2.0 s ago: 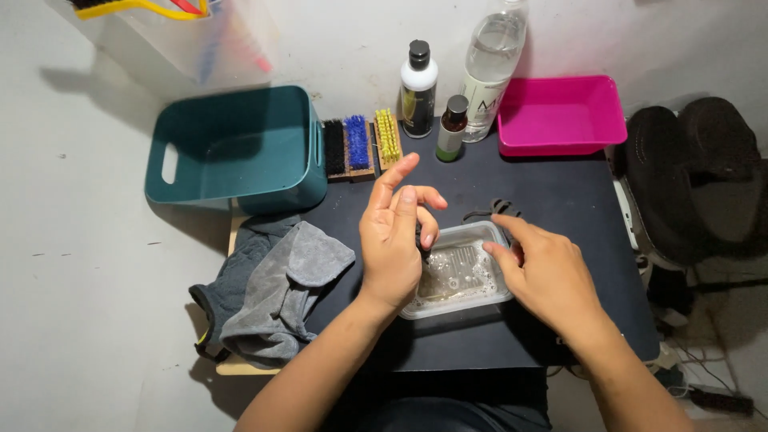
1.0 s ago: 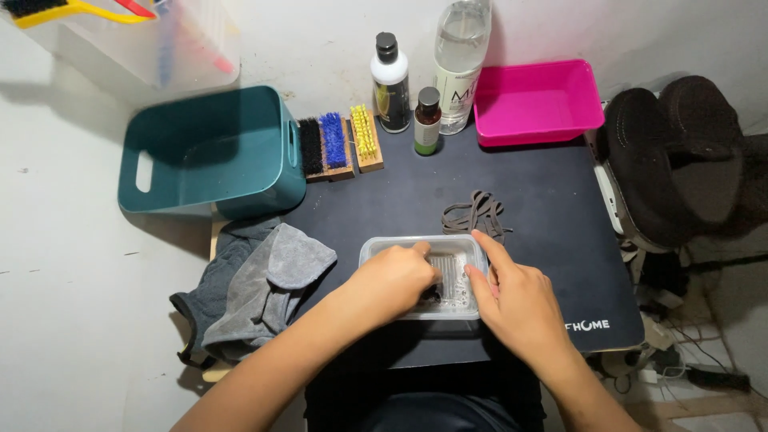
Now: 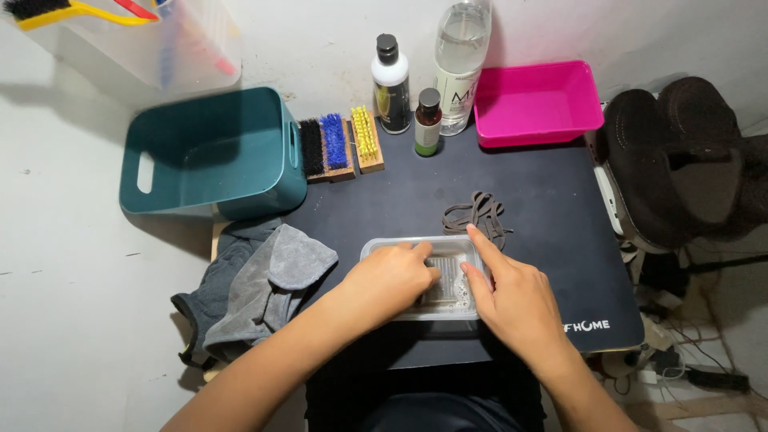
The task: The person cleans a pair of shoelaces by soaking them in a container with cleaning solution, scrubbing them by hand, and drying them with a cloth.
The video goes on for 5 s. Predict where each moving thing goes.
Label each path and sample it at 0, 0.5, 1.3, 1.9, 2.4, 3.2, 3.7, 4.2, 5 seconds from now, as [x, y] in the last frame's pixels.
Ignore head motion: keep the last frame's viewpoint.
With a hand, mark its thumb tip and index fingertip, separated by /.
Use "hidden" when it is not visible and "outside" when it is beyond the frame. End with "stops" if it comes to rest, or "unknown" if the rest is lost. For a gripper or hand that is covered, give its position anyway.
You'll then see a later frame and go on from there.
dark shoelace: [430, 275] [426, 281] hidden hidden hidden hidden [411, 260] hidden hidden
left hand: [410, 281]/[417, 287] [415, 282]/[421, 300] [433, 229]/[449, 222] [351, 226]/[402, 165] [368, 222]/[412, 163] [366, 250]/[415, 172] [412, 216]/[397, 164] [387, 231]/[440, 175] [407, 233]/[421, 184]
right hand: [469, 270]/[470, 228] [466, 267]/[476, 230] [453, 249]/[456, 212] [380, 220]/[388, 177] [397, 221]/[407, 172] [413, 209]/[429, 156] [433, 206]/[451, 152] [438, 186]/[458, 130] [481, 164]/[478, 104]

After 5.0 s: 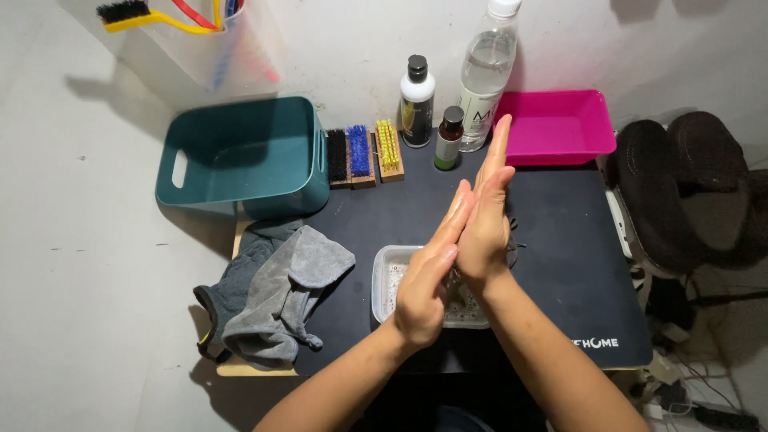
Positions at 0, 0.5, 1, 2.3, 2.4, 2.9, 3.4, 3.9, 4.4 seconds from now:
dark shoelace: hidden hidden [446, 258] [428, 235] [434, 232] [421, 301] [403, 290] [419, 290] [429, 287]
left hand: [433, 235]/[448, 192] [398, 219]/[429, 169] [392, 252]/[439, 185] [363, 222]/[431, 176] [396, 235]/[436, 184] [410, 291]/[436, 261] [383, 264]/[396, 251] stops
right hand: [509, 173]/[506, 121] [456, 269]/[455, 190] [466, 216]/[475, 137] [434, 197]/[478, 111] [445, 188]/[489, 102] [444, 229]/[436, 208] [418, 297]/[425, 299] [437, 299]/[432, 303] [442, 293]/[447, 289]

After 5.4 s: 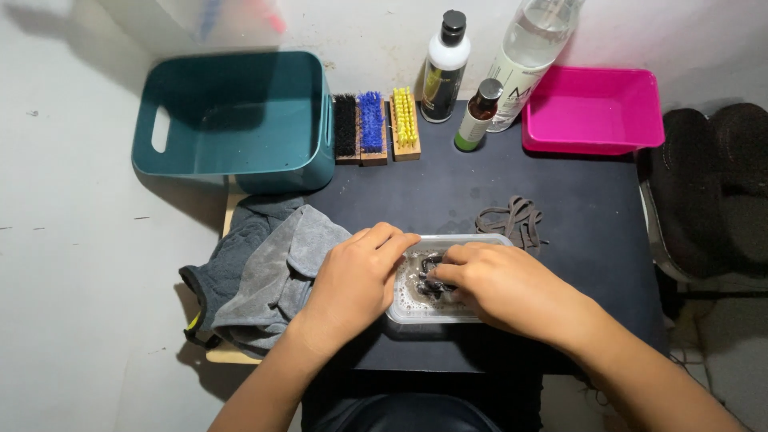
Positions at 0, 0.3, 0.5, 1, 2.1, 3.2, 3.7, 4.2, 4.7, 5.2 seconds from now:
dark shoelace: [432, 276] [436, 283] [451, 282] [444, 274] [463, 263] hidden hidden hidden hidden hidden
left hand: [397, 256]/[414, 243] [398, 256]/[417, 243] [398, 253]/[418, 241] [401, 255]/[418, 242] [436, 261]/[444, 240] [475, 238]/[462, 286] [480, 248]/[481, 286] [454, 203]/[484, 221] [410, 211]/[475, 192] [405, 224]/[484, 207]
right hand: [459, 295]/[447, 285] [446, 289]/[445, 283] [478, 284]/[454, 274] [466, 279]/[457, 269] [477, 275]/[450, 259] [484, 247]/[467, 233] [499, 214]/[492, 168] [476, 237]/[481, 170] [479, 232]/[466, 120] [450, 210]/[436, 155]

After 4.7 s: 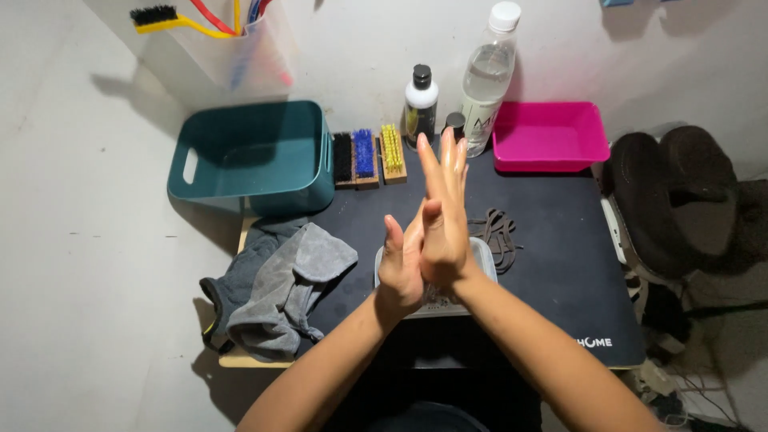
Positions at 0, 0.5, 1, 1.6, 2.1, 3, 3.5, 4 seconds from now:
dark shoelace: hidden hidden [426, 252] hidden hidden [558, 133] [535, 143] [535, 143]
dark shoelace: [496, 236] [496, 236] [496, 236] [496, 236] [496, 236] [496, 236] [486, 231] [527, 240]
left hand: [388, 205]/[439, 191] [383, 212]/[444, 199] [430, 220]/[447, 200] [433, 210]/[420, 260] [444, 212]/[437, 260] [445, 271]/[450, 244] [428, 277]/[434, 258] [413, 274]/[420, 256]
right hand: [432, 207]/[426, 136] [418, 202]/[408, 164] [488, 172]/[464, 157] [489, 202]/[458, 197] [480, 208]/[452, 200] [558, 136]/[559, 112] [495, 270]/[485, 237] [553, 232]/[528, 220]

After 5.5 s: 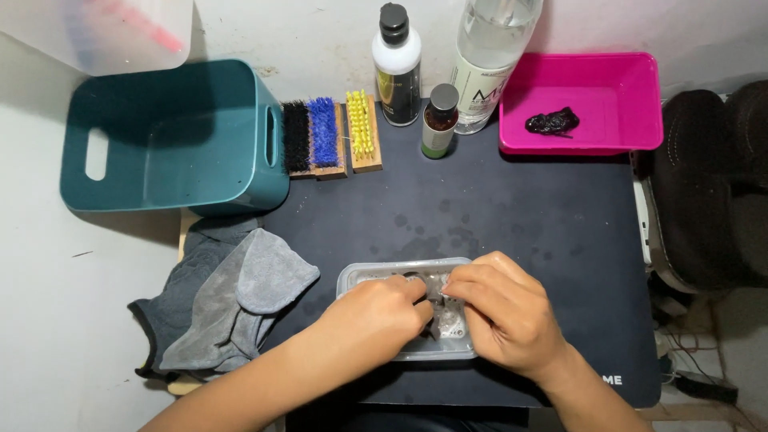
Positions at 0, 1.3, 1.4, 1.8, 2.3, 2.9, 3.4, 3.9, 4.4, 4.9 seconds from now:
dark shoelace: [552, 121] [552, 121] [552, 121] [539, 118] [540, 107] [581, 46] [585, 25] [534, 114] [543, 110] [568, 84]
dark shoelace: [426, 306] [414, 306] [413, 305] [408, 290] [410, 288] [418, 282] [413, 287] [418, 282] [418, 284] [422, 289]
left hand: [398, 316]/[404, 324] [378, 328]/[418, 309] [387, 331]/[422, 309] [384, 335]/[423, 305] [406, 329]/[424, 307] [414, 314]/[427, 298] [422, 309]/[400, 311] [416, 310]/[422, 299] [416, 313]/[420, 299] [412, 324]/[430, 300]
right hand: [471, 282]/[448, 291] [483, 283]/[458, 285] [491, 278]/[469, 278] [560, 134]/[542, 116] [549, 125]/[550, 102] [607, 29]/[614, 32] outside [536, 139]/[554, 107] [534, 132]/[545, 101] [577, 107]/[589, 76]

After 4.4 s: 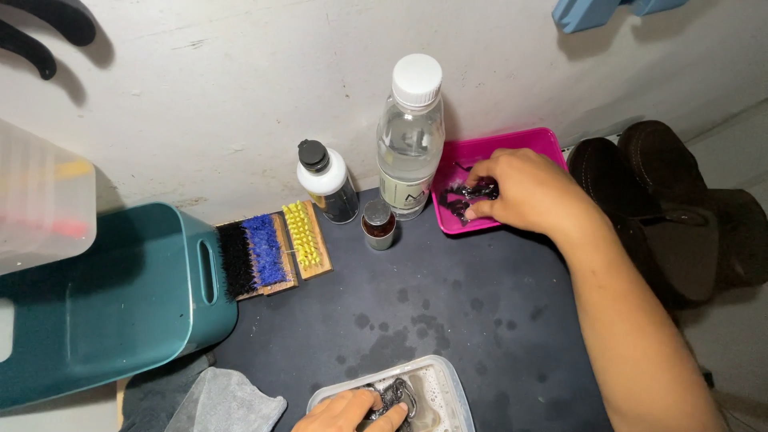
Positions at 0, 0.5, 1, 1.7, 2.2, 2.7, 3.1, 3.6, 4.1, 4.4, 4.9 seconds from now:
dark shoelace: [470, 194] [486, 174] [495, 197] stops
dark shoelace: [391, 400] [396, 404] [408, 415] [387, 427] [398, 415] outside [402, 429] outside outside outside outside
left hand: [397, 421]/[398, 403] outside/[408, 402] outside/[374, 430] outside/[373, 425] outside outside outside outside/[384, 431] outside outside/[389, 431] outside
right hand: [467, 216]/[470, 184] [499, 194]/[501, 162] [432, 302]/[425, 278] [403, 339]/[403, 342] [400, 340]/[400, 342] [400, 338]/[397, 340] [396, 341]/[396, 340] [396, 338]/[394, 340] [398, 336]/[396, 338] stops

